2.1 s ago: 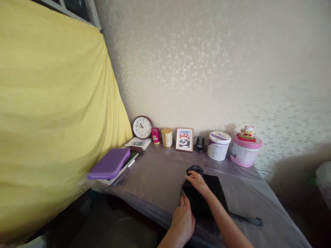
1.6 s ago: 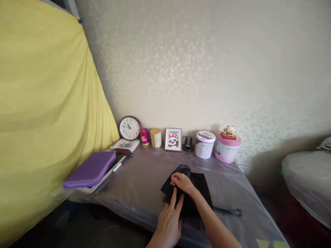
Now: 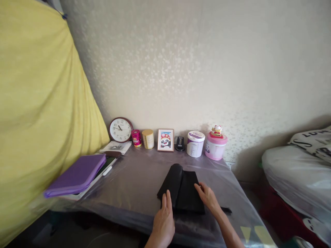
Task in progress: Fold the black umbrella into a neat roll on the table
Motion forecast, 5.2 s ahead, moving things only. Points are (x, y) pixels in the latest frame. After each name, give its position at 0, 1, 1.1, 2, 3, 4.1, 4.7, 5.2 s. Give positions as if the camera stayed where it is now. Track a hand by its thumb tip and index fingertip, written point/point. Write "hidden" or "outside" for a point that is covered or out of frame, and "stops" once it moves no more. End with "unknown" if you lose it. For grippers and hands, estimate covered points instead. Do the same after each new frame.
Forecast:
black folding umbrella: (180, 190) (177, 189) (177, 190) (176, 188) (178, 190) (175, 189) stops
left hand: (165, 220)/(168, 192) (165, 217)/(167, 196) (166, 217)/(166, 196) (164, 218)/(169, 192) (164, 218)/(167, 191) (165, 216)/(165, 194) (164, 216)/(162, 198) (164, 217)/(170, 193)
right hand: (196, 184)/(196, 185) (167, 177)/(168, 173) (167, 177)/(168, 173) (168, 187)/(162, 188) (190, 165)/(188, 166) (169, 175)/(168, 173) (164, 179)/(163, 178) (162, 183)/(160, 188)

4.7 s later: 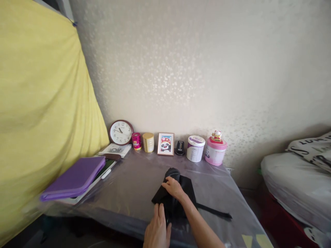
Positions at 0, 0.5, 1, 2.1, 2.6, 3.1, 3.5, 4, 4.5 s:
black folding umbrella: (174, 194) (174, 193) (173, 192) (181, 191) (181, 194) (179, 199) (180, 197) (178, 198) (176, 198)
left hand: (164, 222)/(163, 204) (165, 223)/(171, 199) (162, 221)/(168, 196) (167, 217)/(162, 189) (167, 215)/(157, 194) (167, 223)/(163, 198) (168, 223)/(164, 198) (167, 224)/(164, 200) (167, 224)/(163, 206)
right hand: (164, 184)/(163, 182) (162, 188)/(160, 193) (167, 189)/(162, 189) unknown

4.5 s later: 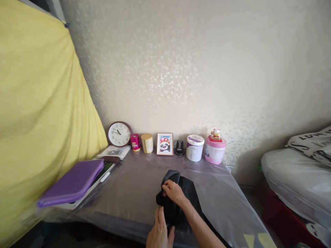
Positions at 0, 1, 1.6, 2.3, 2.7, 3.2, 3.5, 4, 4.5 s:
left hand: (168, 226)/(163, 207) (162, 230)/(169, 201) (164, 228)/(166, 200) (164, 230)/(166, 201) (165, 231)/(165, 201) (165, 228)/(164, 207) (166, 233)/(170, 205) (163, 231)/(170, 206) (162, 230)/(167, 202)
right hand: (165, 185)/(163, 187) (165, 179)/(165, 185) (192, 174)/(190, 175) (191, 188)/(190, 188) (179, 175)/(178, 175) (163, 180)/(163, 178) (161, 182)/(160, 179) (162, 198)/(159, 202) (166, 175)/(164, 179)

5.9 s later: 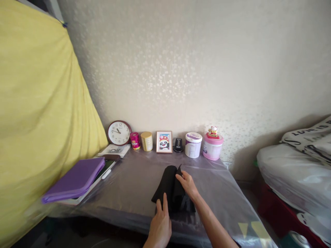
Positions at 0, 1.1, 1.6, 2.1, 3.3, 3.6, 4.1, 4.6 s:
right hand: (177, 174)/(176, 175) (159, 184)/(157, 186) (163, 179)/(160, 180) (180, 165)/(178, 166) (164, 175)/(166, 171) (162, 178)/(164, 174) (160, 184)/(156, 184) (165, 180)/(161, 179)

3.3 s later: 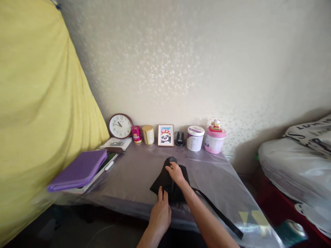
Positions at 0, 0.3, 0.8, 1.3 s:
right hand: (167, 167)/(168, 163) (165, 170)/(166, 166) (163, 175)/(159, 175) (168, 171)/(164, 170)

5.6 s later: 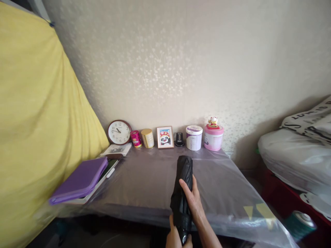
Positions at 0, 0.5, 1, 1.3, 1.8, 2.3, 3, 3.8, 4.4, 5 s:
black folding umbrella: (183, 197) (181, 197) (183, 198) (183, 198) (183, 198) (182, 196) (183, 187) (183, 187) (179, 189) (180, 188)
left hand: (189, 236)/(173, 214) (194, 235)/(180, 213) (190, 237)/(177, 206) (188, 236)/(175, 207) (191, 239)/(185, 216) (185, 216)/(169, 195) (179, 205)/(179, 185) (178, 206)/(180, 190) (170, 219)/(172, 194) (168, 216)/(172, 192)
right hand: (183, 180)/(188, 172) (184, 180)/(181, 176) (184, 179)/(181, 179) (182, 181)/(184, 179) (183, 181)/(182, 180) (183, 181)/(183, 179) (184, 183)/(181, 179) (182, 181)/(177, 184) (182, 172)/(179, 172) (179, 182)/(176, 184)

